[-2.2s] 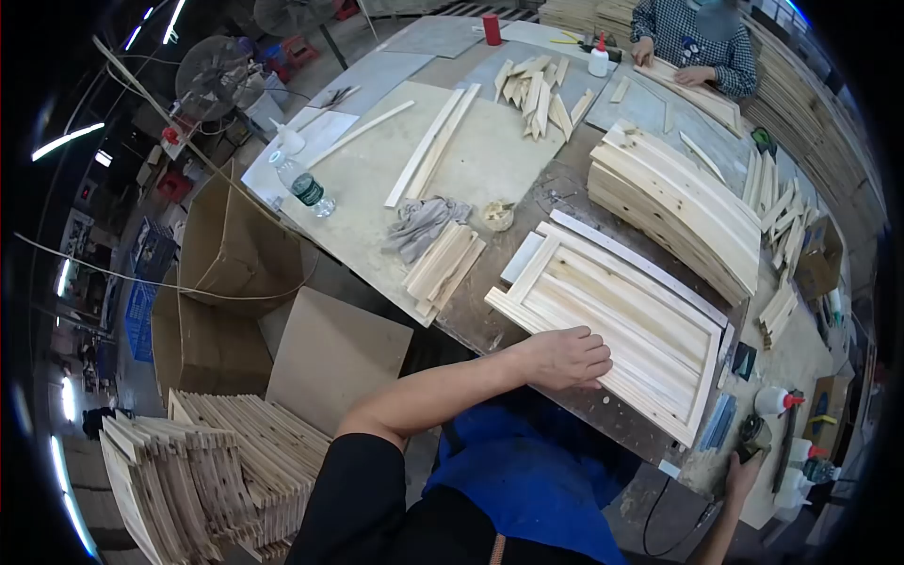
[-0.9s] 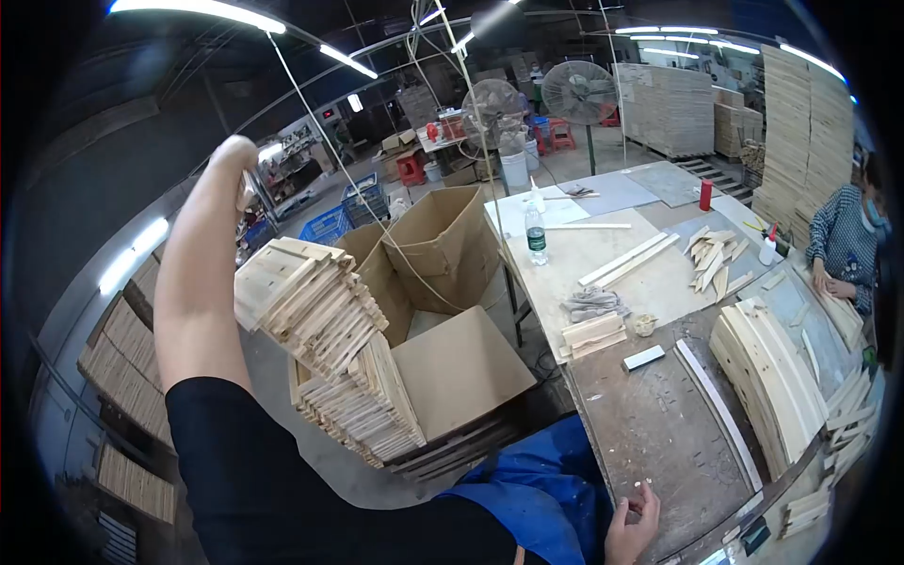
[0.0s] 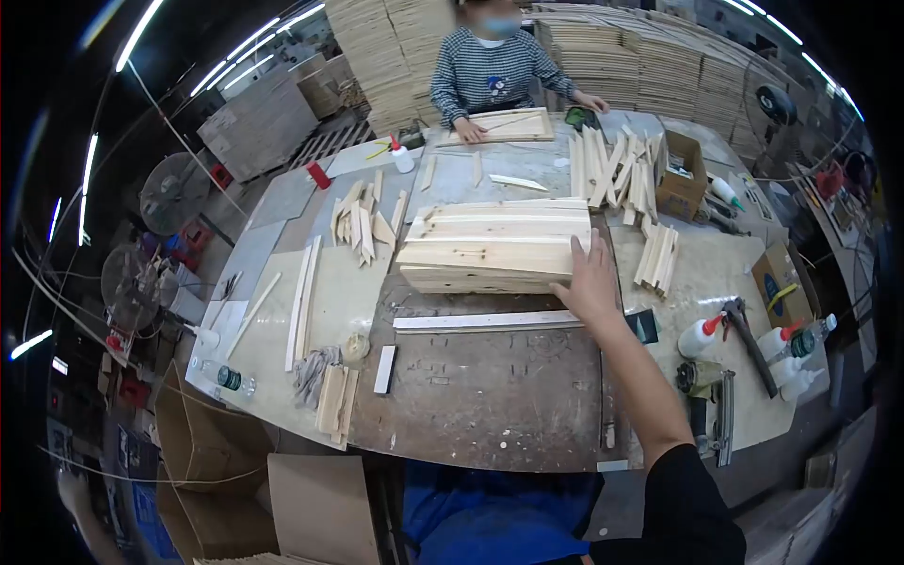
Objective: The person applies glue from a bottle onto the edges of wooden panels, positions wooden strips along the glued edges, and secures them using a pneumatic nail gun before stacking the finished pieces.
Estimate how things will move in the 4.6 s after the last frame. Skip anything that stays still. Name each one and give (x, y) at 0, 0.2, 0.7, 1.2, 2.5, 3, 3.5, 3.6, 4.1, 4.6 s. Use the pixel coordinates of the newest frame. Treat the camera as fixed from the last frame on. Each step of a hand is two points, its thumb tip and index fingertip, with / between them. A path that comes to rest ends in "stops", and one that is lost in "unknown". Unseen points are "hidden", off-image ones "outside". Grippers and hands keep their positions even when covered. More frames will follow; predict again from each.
plain wooden panel: (497, 234) (498, 237) (495, 373) (499, 391) (500, 384) (499, 375) stops
white glue bottle with red nozzle: (696, 338) (696, 338) (696, 338) (696, 338) (688, 324) (484, 378) (410, 381) (409, 381) (415, 385) (423, 373)
left hand: (77, 458)/(67, 462) (123, 372)/(109, 364) (412, 421)/(375, 381) (414, 450)/(400, 423) (422, 424)/(401, 406) (408, 425)/(389, 403) (402, 420)/(383, 400) stops
right hand: (563, 279)/(574, 241) (571, 275)/(568, 243) (596, 427)/(591, 389) (556, 460)/(568, 421) (696, 323)/(679, 315) (479, 391)/(489, 362) (405, 395)/(416, 374) (404, 395)/(415, 375) (410, 395)/(419, 376) (422, 377)/(428, 361)

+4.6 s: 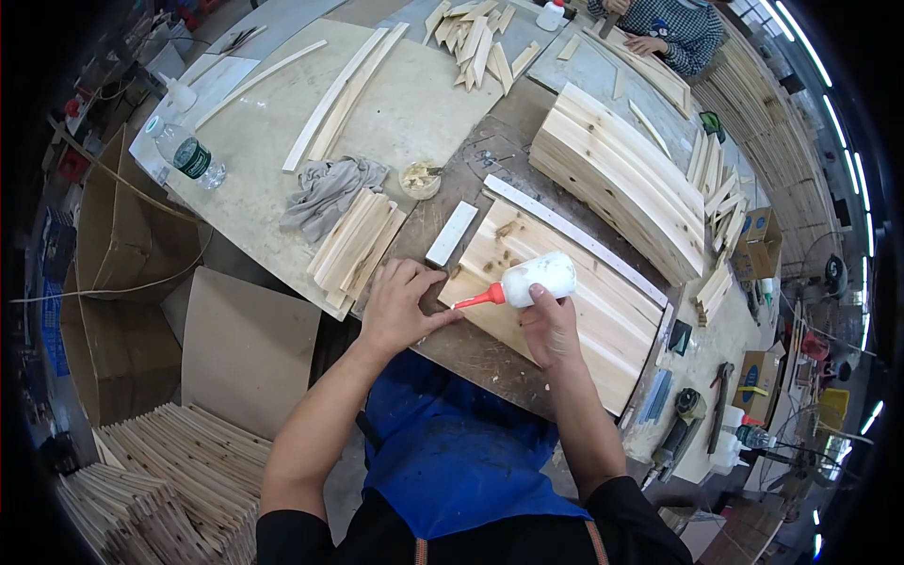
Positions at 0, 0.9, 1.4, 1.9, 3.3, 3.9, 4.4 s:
plain wooden panel: (558, 299) (558, 301) (557, 302) (561, 301) (565, 304) (576, 313) (581, 318)
white glue bottle with red nozzle: (534, 280) (513, 283) (515, 282) (529, 267) (588, 213) (639, 256) (668, 289)
right hand: (531, 284)/(532, 261) (493, 293)/(513, 270) (495, 289)/(513, 267) (510, 271)/(528, 254) (565, 208)/(578, 204) (617, 246)/(626, 244) (649, 278)/(655, 278)

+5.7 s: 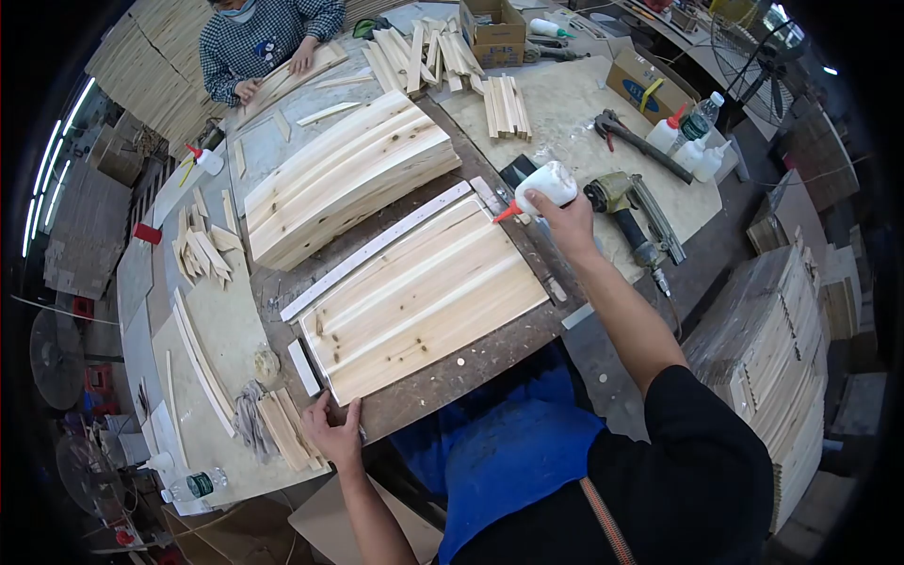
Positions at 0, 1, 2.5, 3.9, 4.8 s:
white glue bottle with red nozzle: (542, 189) (550, 279) (390, 299) (570, 155) (570, 155)
left hand: (357, 403)/(327, 395) (356, 403)/(328, 393) (320, 423)/(316, 411) (210, 406)/(198, 414) (380, 181)/(374, 181)
right hand: (530, 194)/(538, 186) (534, 294)/(542, 272) (390, 284)/(386, 293) (547, 337)/(546, 339) (491, 383)/(506, 378)

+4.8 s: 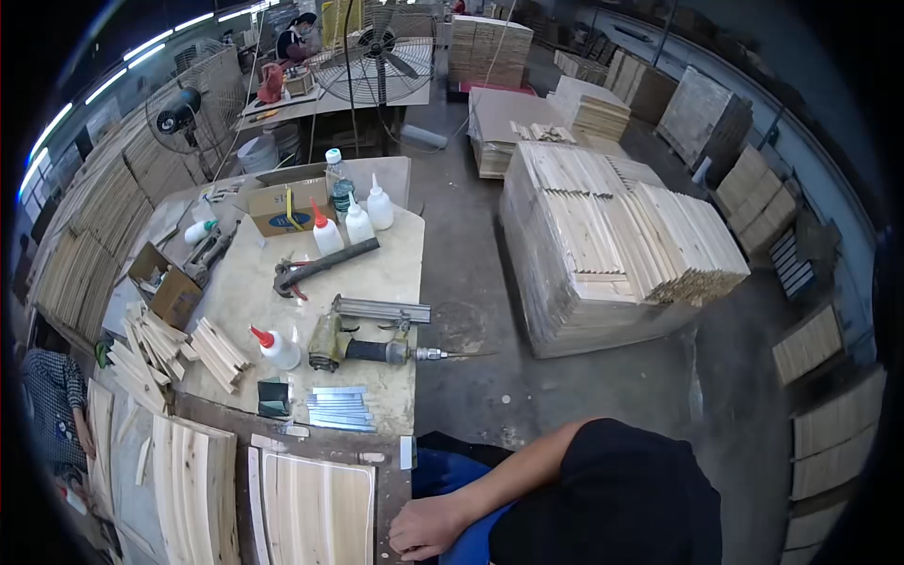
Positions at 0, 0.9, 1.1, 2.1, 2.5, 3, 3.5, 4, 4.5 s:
long wooden strip with knot: hidden (416, 519) (395, 515) (390, 526) (388, 537) (364, 531) (326, 518) (335, 533) (325, 543)
long plain wooden strip: hidden (403, 535) (389, 520) (383, 491) (381, 499) (367, 500) (338, 518) (338, 489) (361, 446)
left hand: (217, 487)/(214, 487) outside outside outside outside outside outside outside outside
right hand: (407, 560)/(411, 547) (387, 562)/(374, 561) (390, 559)/(385, 559) (364, 503)/(358, 498) (364, 509)/(365, 508) (346, 506)/(346, 506) (322, 528)/(316, 524) (315, 503)/(312, 495) (331, 440)/(336, 449)

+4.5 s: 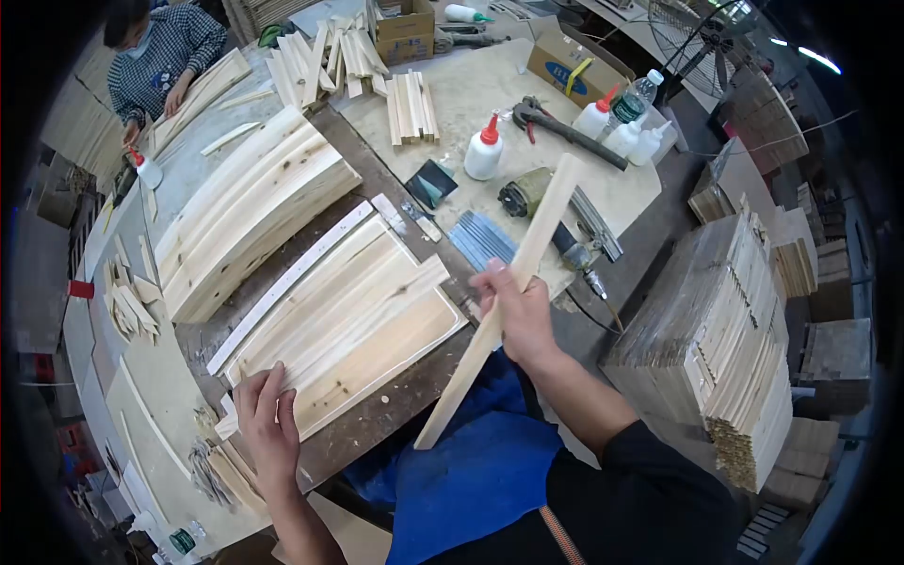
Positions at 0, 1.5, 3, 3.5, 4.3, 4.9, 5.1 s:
long wooden strip with knot: (339, 339) (304, 291) (295, 298) stops
long plain wooden strip: (506, 299) (480, 332) (379, 410) (377, 411) (373, 418) stops
short wooden strip: hidden hidden (399, 104) (387, 135) (394, 353) (401, 371) (405, 372)
short wooden strip: hidden hidden hidden (372, 141) (390, 191) stops
left hand: (284, 391)/(275, 364) (318, 337)/(303, 306) (361, 455)/(346, 439) (375, 444)/(368, 432) (386, 344)/(392, 327) (370, 342)/(385, 332) (384, 355)/(400, 343)
right hand: (488, 269)/(475, 280) (475, 310)/(455, 329) (387, 148)/(400, 136) (417, 165)/(424, 164) (443, 379)/(439, 373) (434, 386)/(427, 386) (434, 381)/(426, 384)

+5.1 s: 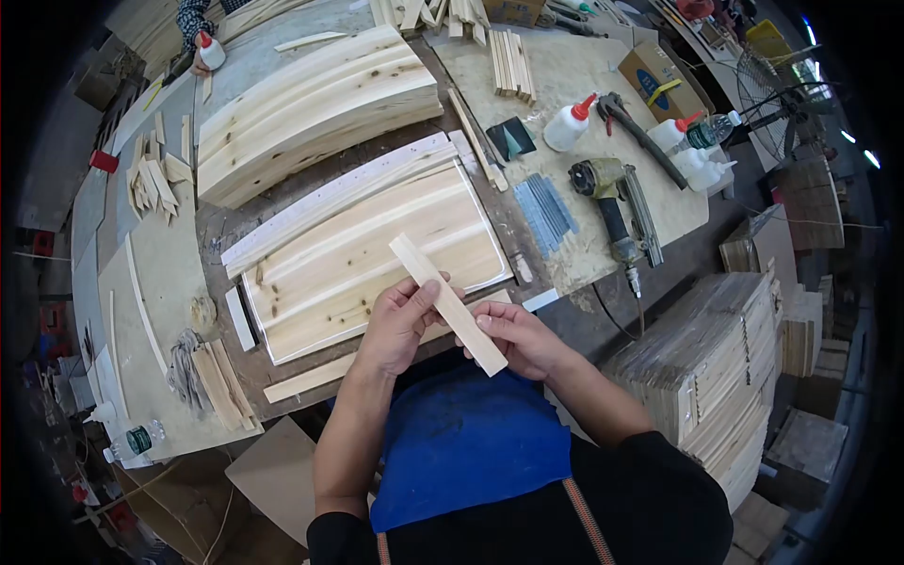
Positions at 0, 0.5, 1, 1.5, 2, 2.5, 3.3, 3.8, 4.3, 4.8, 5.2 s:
short wooden strip: (448, 304) (436, 294) (469, 208) (467, 197) (462, 196) (461, 213) stops
short wooden strip: hidden hidden hidden hidden hidden (206, 384) (326, 351) (280, 348) (251, 314) stops
left hand: (430, 281)/(446, 275) (432, 290)/(442, 270) (432, 344)/(437, 333) (426, 357)/(430, 349) (257, 387)/(245, 382) (223, 400)/(209, 399) (305, 372)/(296, 362) (283, 349)/(278, 348) (259, 317)/(253, 313) (263, 310)/(253, 305) (378, 381)/(360, 364)
right hand: (474, 321)/(462, 323) (461, 335)/(463, 311) (481, 251)/(485, 227) (483, 238)/(486, 217) (483, 234)/(485, 212) (464, 285)/(458, 254) (351, 332)/(349, 323) (357, 398)/(345, 381) (412, 387)/(404, 368) (428, 383)/(423, 369) (500, 323)/(501, 306)

